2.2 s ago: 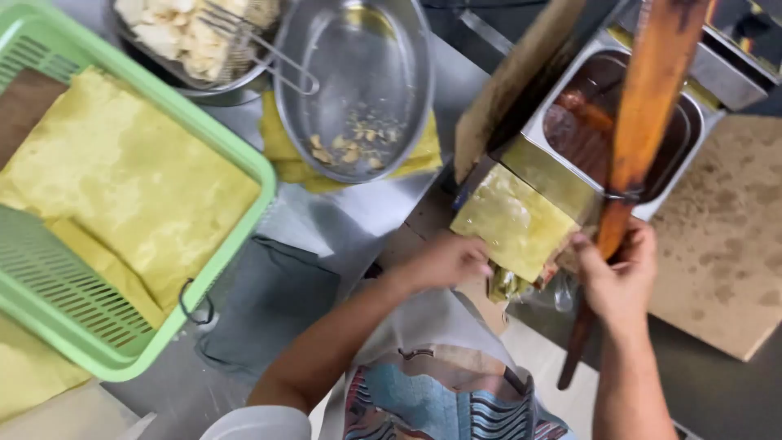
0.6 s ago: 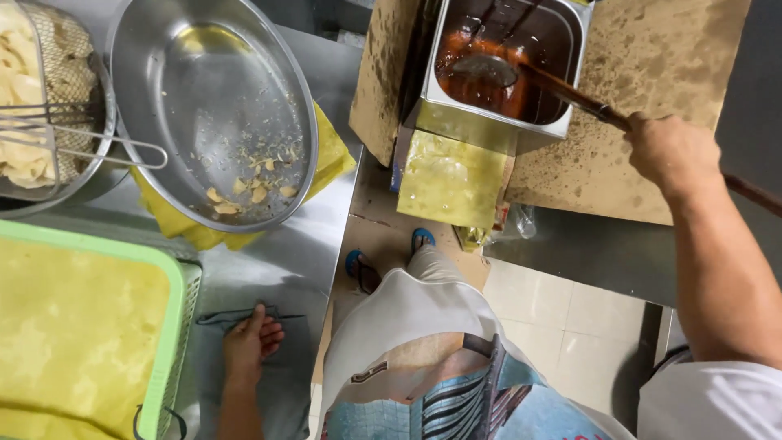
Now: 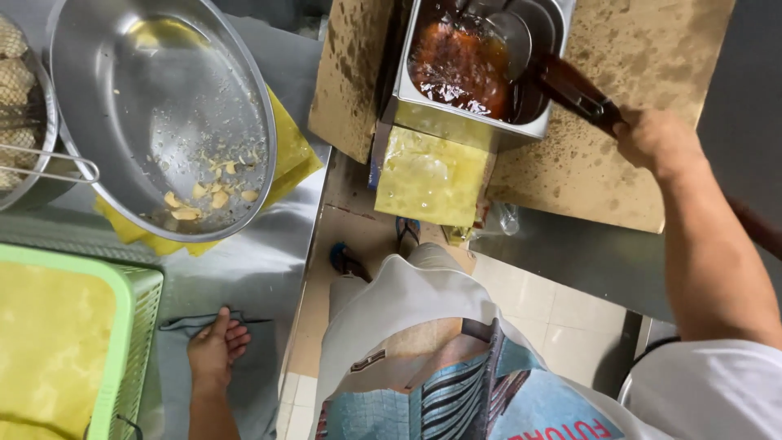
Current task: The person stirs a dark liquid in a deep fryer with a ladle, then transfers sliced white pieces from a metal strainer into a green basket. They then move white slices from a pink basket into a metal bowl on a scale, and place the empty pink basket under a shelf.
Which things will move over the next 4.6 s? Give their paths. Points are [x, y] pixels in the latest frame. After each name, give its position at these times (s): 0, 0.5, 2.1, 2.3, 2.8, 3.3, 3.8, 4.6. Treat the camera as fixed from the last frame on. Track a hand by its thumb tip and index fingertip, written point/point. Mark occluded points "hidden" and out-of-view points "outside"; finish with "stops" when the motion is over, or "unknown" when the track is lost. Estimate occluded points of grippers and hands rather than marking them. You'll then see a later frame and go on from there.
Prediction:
wooden-handled mesh skimmer ladle: [599, 110] [595, 124] [539, 162] [552, 160] [628, 98] [629, 107] [555, 127] [614, 118]
left hand: [226, 308]/[237, 323] [227, 307]/[235, 323] [774, 435]/outside [579, 331]/[538, 341] [622, 409]/[569, 420] [456, 369]/[465, 343] [286, 290]/[281, 293] [196, 280]/[219, 296]
right hand: [622, 130]/[619, 122] [612, 138]/[617, 121] [560, 188]/[555, 187] [562, 183]/[562, 190] [640, 128]/[656, 118] [655, 127]/[664, 125] [570, 152]/[573, 138] [623, 156]/[638, 135]

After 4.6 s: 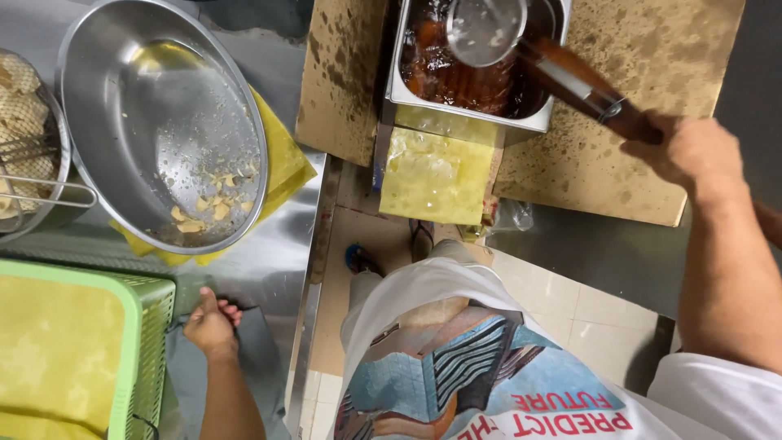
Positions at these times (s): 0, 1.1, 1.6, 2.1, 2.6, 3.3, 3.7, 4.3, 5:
wooden-handled mesh skimmer ladle: [608, 109] [559, 116] [600, 116] [591, 111] [556, 124] [615, 116] [550, 121] [550, 130] [609, 109]
right hand: [619, 148]/[637, 125] [593, 146]/[587, 127] [610, 156]/[626, 129] [612, 138]/[622, 117] [584, 154]/[582, 131] [626, 155]/[643, 133] [562, 153]/[569, 138] [570, 164]/[573, 145] [638, 135]/[639, 120]

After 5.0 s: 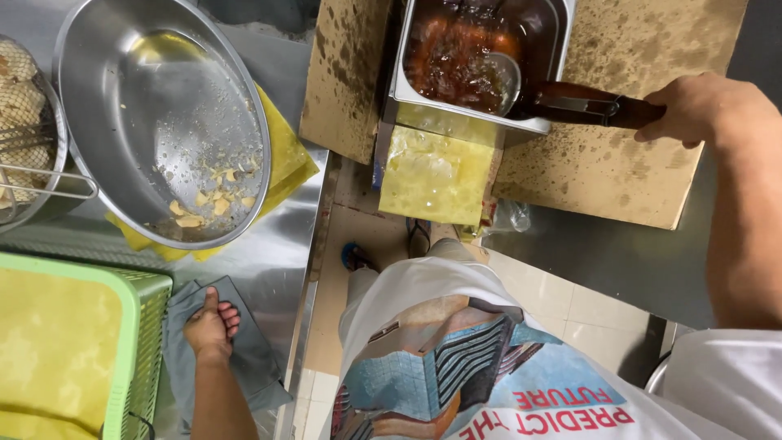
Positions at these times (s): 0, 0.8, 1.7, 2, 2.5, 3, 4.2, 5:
wooden-handled mesh skimmer ladle: [611, 110] [547, 149] [521, 174] [509, 192] [392, 194] [341, 200] [630, 81] [579, 115]
right hand: [639, 136]/[640, 122] [567, 186]/[568, 177] [522, 208]/[523, 216] [509, 221]/[516, 233] [419, 236]/[434, 221] [372, 230]/[388, 219] [644, 106]/[656, 92] [596, 129]/[596, 124]

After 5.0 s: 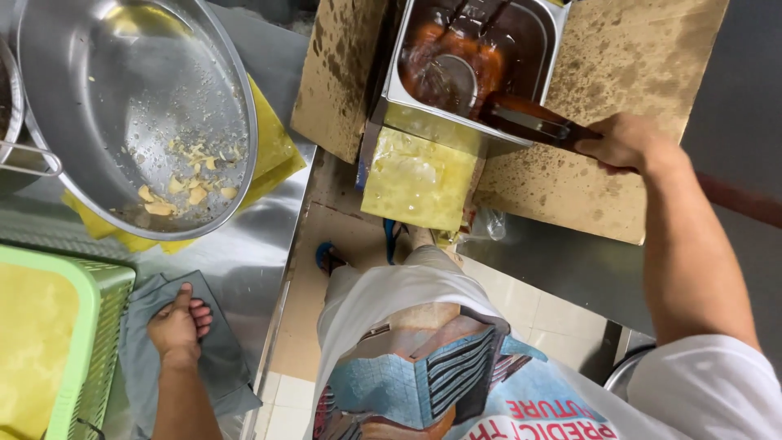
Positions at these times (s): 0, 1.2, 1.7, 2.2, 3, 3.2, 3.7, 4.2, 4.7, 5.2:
wooden-handled mesh skimmer ladle: [566, 133] [602, 111] [577, 136] [539, 134] [597, 115] [587, 128] [564, 134] [535, 144] [594, 134] [610, 113]
right hand: [581, 148]/[580, 143] [619, 123]/[635, 136] [589, 154]/[595, 150] [553, 156]/[558, 139] [607, 143]/[626, 129] [600, 150]/[612, 146] [584, 157]/[583, 148] [547, 169]/[547, 155] [597, 164]/[612, 146] [628, 133]/[636, 113]

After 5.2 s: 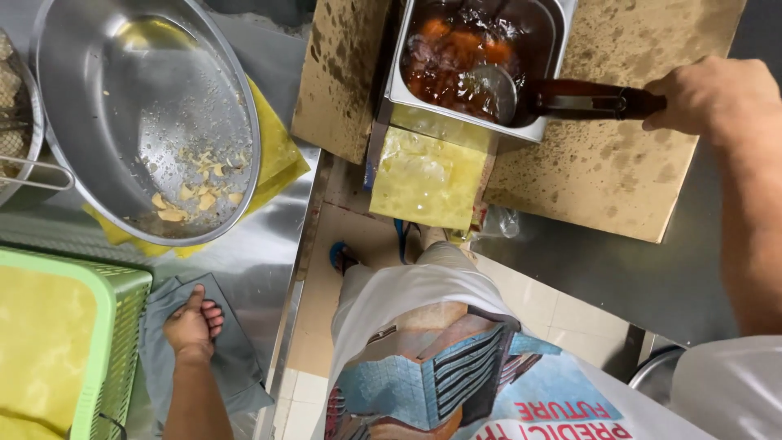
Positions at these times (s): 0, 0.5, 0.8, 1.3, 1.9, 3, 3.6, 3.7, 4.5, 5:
wooden-handled mesh skimmer ladle: [620, 103] [554, 121] [555, 133] [610, 125] [541, 129] [633, 142] [534, 191] [520, 199] [353, 197] [328, 206]
right hand: [640, 124]/[648, 102] [577, 146]/[574, 126] [570, 162]/[572, 138] [614, 157]/[629, 138] [553, 152]/[558, 135] [621, 184]/[636, 187] [528, 216]/[531, 228] [517, 221]/[517, 231] [367, 237]/[370, 197] [347, 245]/[339, 211]

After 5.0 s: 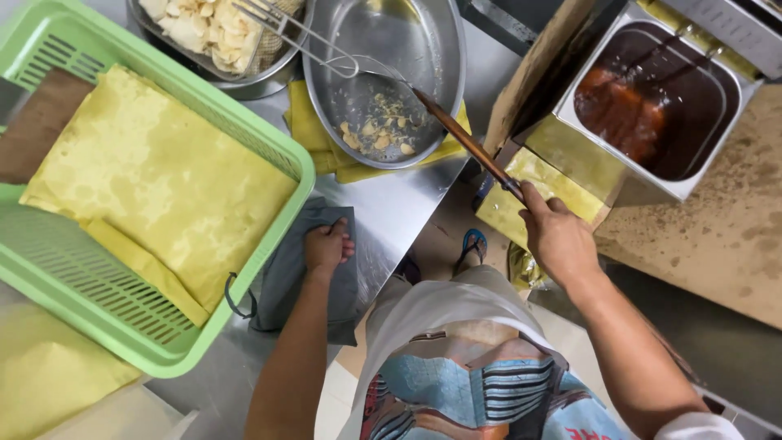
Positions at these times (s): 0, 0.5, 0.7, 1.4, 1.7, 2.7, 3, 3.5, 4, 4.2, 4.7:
wooden-handled mesh skimmer ladle: [503, 180] [440, 136] [444, 136] [429, 138] [429, 138] [429, 138] [429, 138] [429, 138] [429, 138] [433, 144] [458, 129]
left hand: [345, 222]/[349, 236] [345, 224]/[346, 239] [344, 224]/[345, 239] [358, 239]/[347, 236] [350, 280]/[326, 262] [331, 299]/[308, 297] [336, 305]/[315, 301] [344, 312]/[327, 299] [343, 315]/[328, 309] [343, 313]/[326, 309] [314, 302]/[308, 304]
right hand: [522, 214]/[522, 183] [472, 194]/[478, 155] [496, 210]/[485, 195] [549, 333]/[532, 310] [559, 386]/[558, 376] [510, 436]/[510, 434] [476, 437]/[483, 437] [504, 356]/[510, 355] [416, 292]/[423, 243] [451, 279]/[435, 226] [428, 156]/[431, 125]

